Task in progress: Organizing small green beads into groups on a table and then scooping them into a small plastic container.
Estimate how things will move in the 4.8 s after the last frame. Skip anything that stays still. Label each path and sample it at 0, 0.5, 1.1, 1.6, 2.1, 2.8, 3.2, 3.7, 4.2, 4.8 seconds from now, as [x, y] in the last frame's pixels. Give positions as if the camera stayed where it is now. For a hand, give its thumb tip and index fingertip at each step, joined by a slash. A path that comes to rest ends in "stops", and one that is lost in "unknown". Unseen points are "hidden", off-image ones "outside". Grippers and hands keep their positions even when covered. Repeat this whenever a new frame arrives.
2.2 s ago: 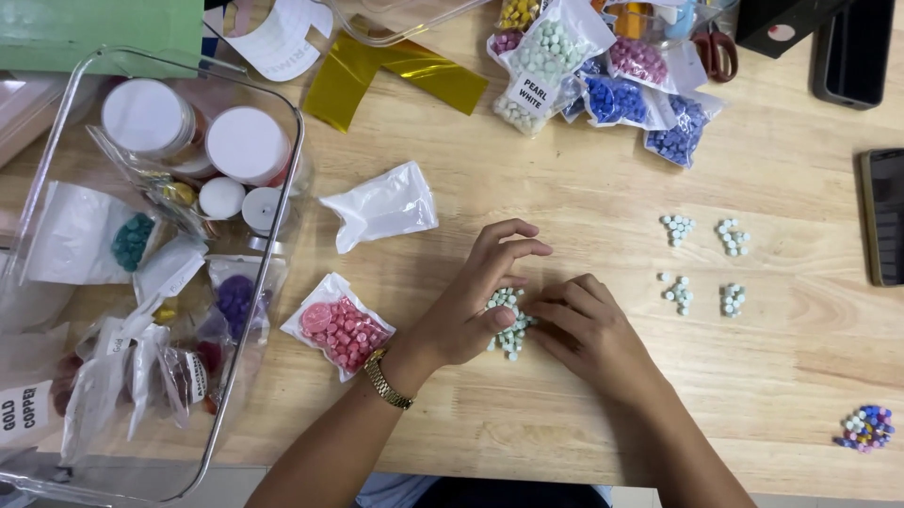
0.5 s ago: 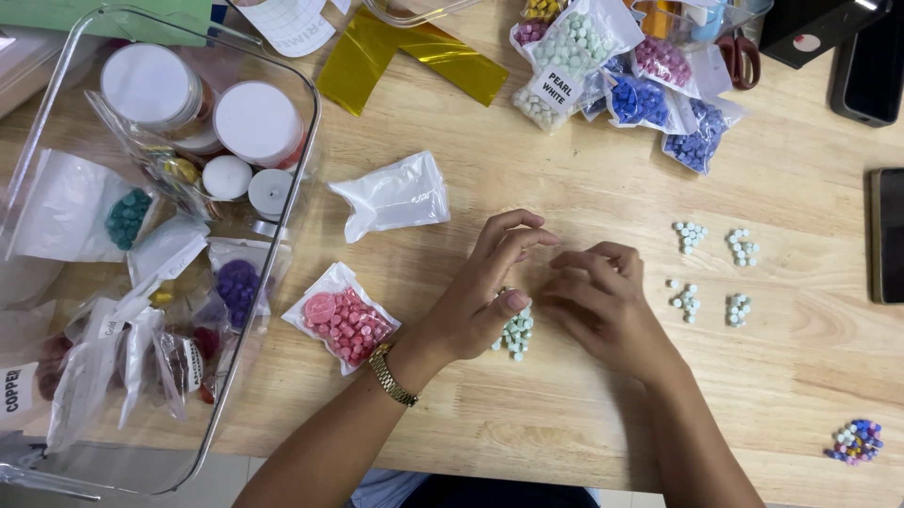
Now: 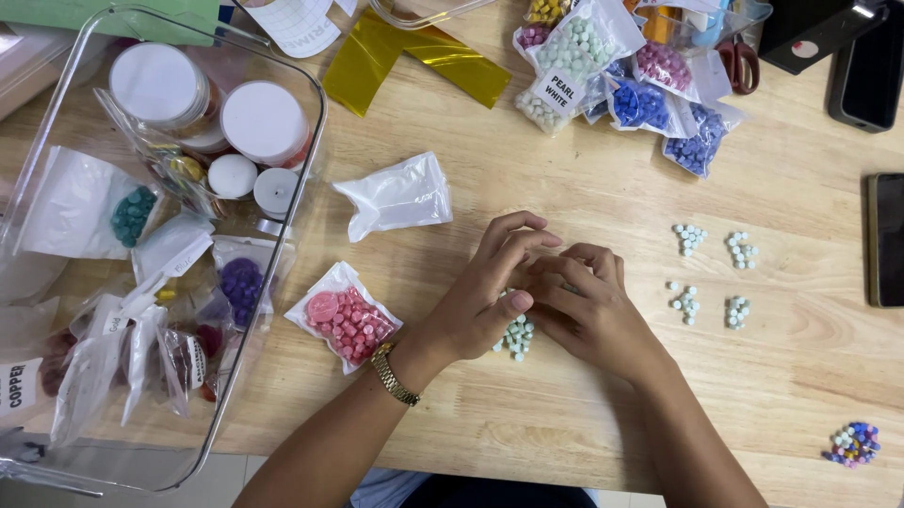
small group of green beads: hidden hidden hidden [573, 292] [573, 287] [573, 287] [573, 287] [573, 287] [580, 288] [607, 246]
left hand: [534, 302]/[561, 241] [536, 301]/[563, 240] [537, 302]/[560, 244] [536, 301]/[559, 247] [536, 302]/[559, 247] [529, 305]/[562, 250] [530, 302]/[561, 250] [535, 303]/[565, 254] [535, 306]/[565, 254] [556, 319]/[577, 262]
right hand: [527, 309]/[525, 295] [549, 308]/[546, 297] [530, 332]/[525, 327] [588, 280]/[583, 269] [536, 330]/[534, 327] [570, 369]/[574, 311] [544, 389]/[534, 347] [543, 400]/[540, 355] [572, 364]/[577, 313] [580, 243]/[572, 218]

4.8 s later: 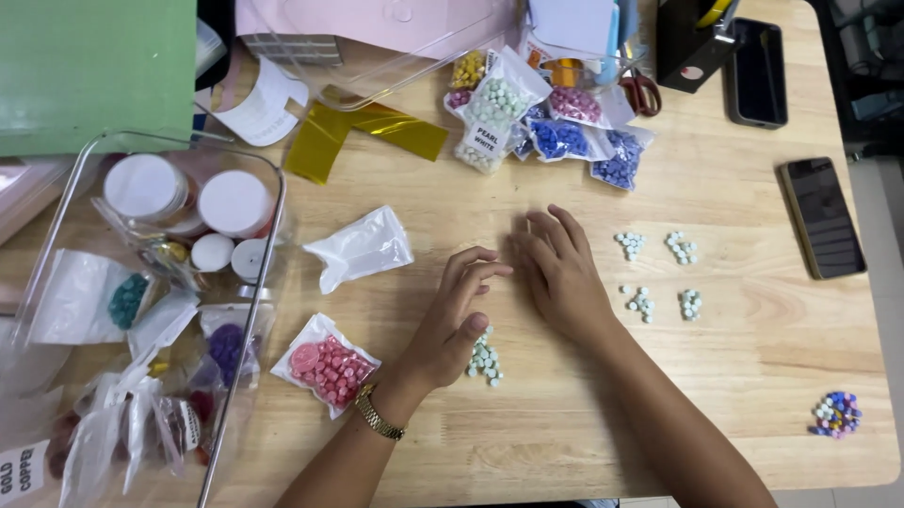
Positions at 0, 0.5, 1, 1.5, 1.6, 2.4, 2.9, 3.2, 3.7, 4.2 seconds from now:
small group of green beads: [681, 247] [681, 247] [681, 247] [681, 247] [681, 247] [684, 229] [711, 202] stops
small group of green beads: [689, 303] [689, 303] [689, 303] [689, 303] [689, 303] [689, 303] [689, 303] [689, 303] [729, 266] [745, 260]
small group of green beads: [546, 255] [563, 233] stops
right hand: [526, 257]/[513, 236] [562, 217]/[553, 202] [618, 314]/[609, 287] [638, 332]/[630, 312] [655, 329]/[661, 303] [668, 223]/[663, 217] [700, 190]/[703, 193] [743, 240]/[729, 248] [708, 250]/[712, 252] [626, 253]/[624, 227]

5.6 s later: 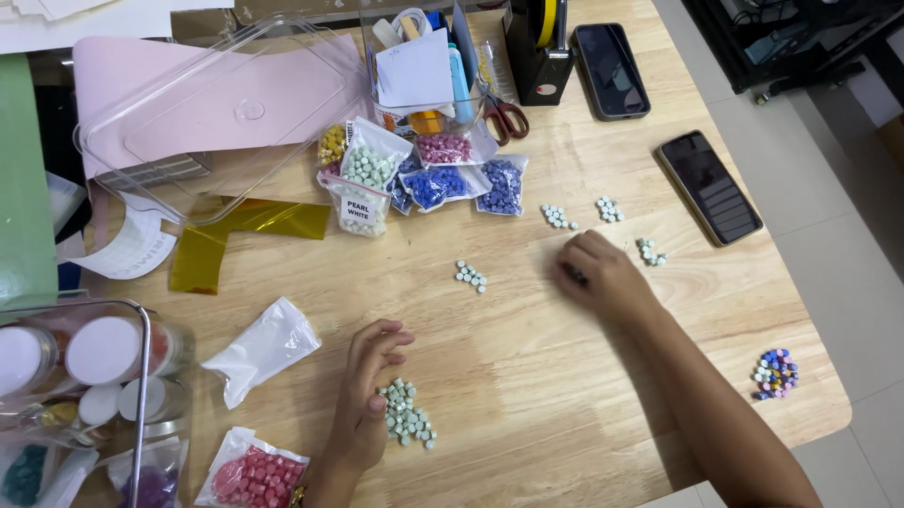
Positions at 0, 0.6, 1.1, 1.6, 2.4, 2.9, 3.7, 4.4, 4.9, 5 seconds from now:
small group of green beads: [470, 277] [458, 270] [484, 238] [495, 249] stops
left hand: [373, 401]/[411, 340] [358, 405]/[392, 330] [379, 435]/[404, 339] [344, 415]/[374, 323] [346, 412]/[380, 327] [351, 409]/[385, 327] [353, 408]/[391, 332] [348, 409]/[386, 332] [357, 401]/[398, 342] [363, 402]/[402, 348]
right hand: [552, 269]/[553, 268] [437, 285]/[445, 272] [462, 244]/[467, 240] [432, 390]/[410, 379] [404, 408]/[400, 397] [400, 416]/[406, 409] [435, 375]/[430, 370] stops

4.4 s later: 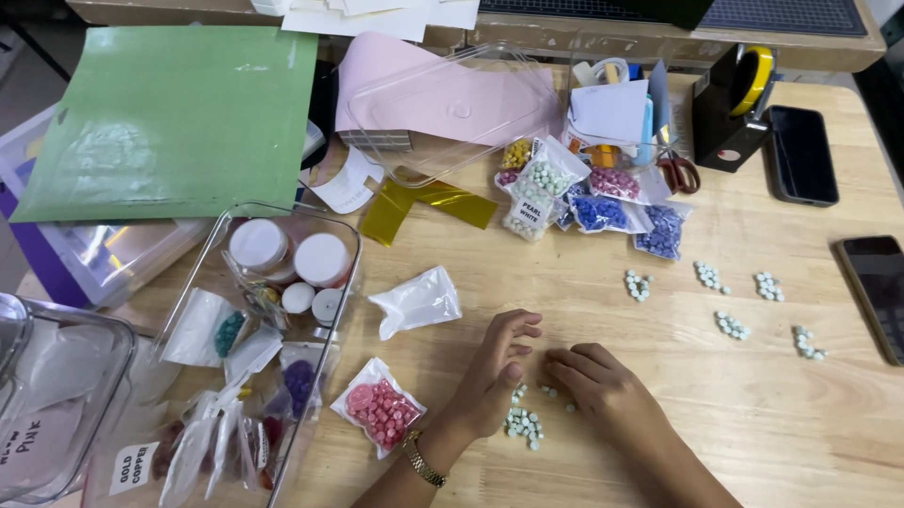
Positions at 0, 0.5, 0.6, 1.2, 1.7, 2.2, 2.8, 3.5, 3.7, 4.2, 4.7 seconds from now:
left hand: [516, 364]/[541, 318] [522, 361]/[549, 331] [525, 365]/[549, 338] [524, 373]/[549, 349] [505, 355]/[531, 335] [510, 354]/[537, 339] [512, 365]/[547, 336] [540, 377]/[563, 348] [539, 372]/[561, 348] [491, 346]/[535, 334] [479, 339]/[529, 328]
right hand: [561, 377]/[547, 370] [565, 379]/[548, 365] [562, 376]/[549, 367] [561, 381]/[544, 377] [565, 367]/[556, 358] [550, 349]/[536, 325] [601, 410]/[587, 384] [580, 369]/[561, 357] [596, 363]/[582, 359] [559, 417]/[547, 412] [583, 379]/[571, 373]

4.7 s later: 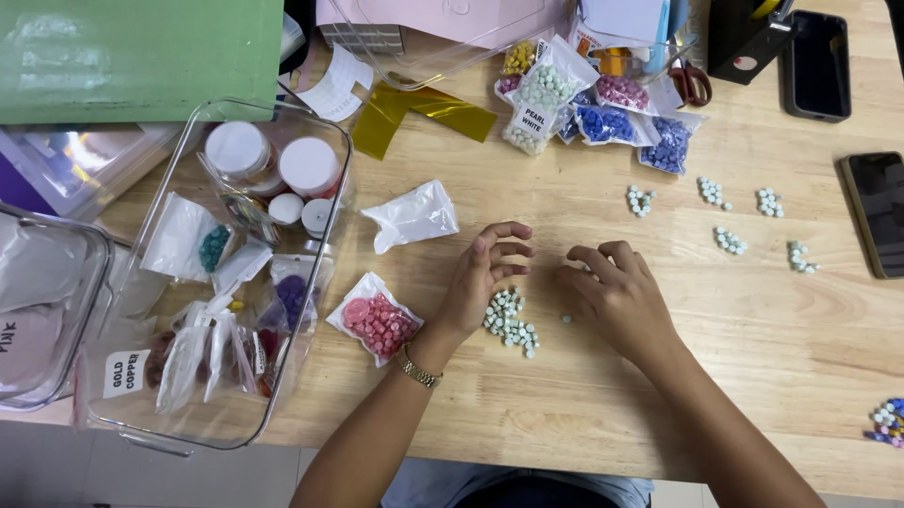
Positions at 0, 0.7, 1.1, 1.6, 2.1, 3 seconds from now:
left hand: [475, 235]/[526, 230] [484, 237]/[531, 234] [484, 241]/[532, 239] [497, 244]/[534, 240] [498, 245]/[536, 242] [502, 247]/[541, 243]
right hand: [577, 281]/[566, 275] [517, 307]/[518, 303] [543, 316]/[543, 311] [568, 331]/[562, 325] [575, 332]/[566, 327] [599, 328]/[598, 323]

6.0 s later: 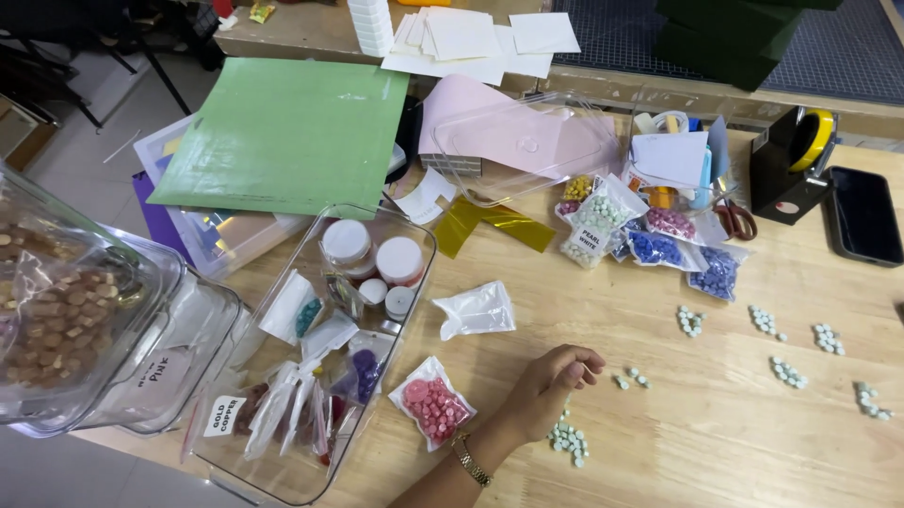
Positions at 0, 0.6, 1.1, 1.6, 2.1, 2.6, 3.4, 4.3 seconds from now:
left hand: [582, 365]/[601, 368] [581, 364]/[602, 366] [566, 349]/[595, 357] [572, 366]/[594, 345] [568, 367]/[588, 339] [567, 359]/[586, 336] [561, 356]/[582, 334] [558, 352]/[583, 337]

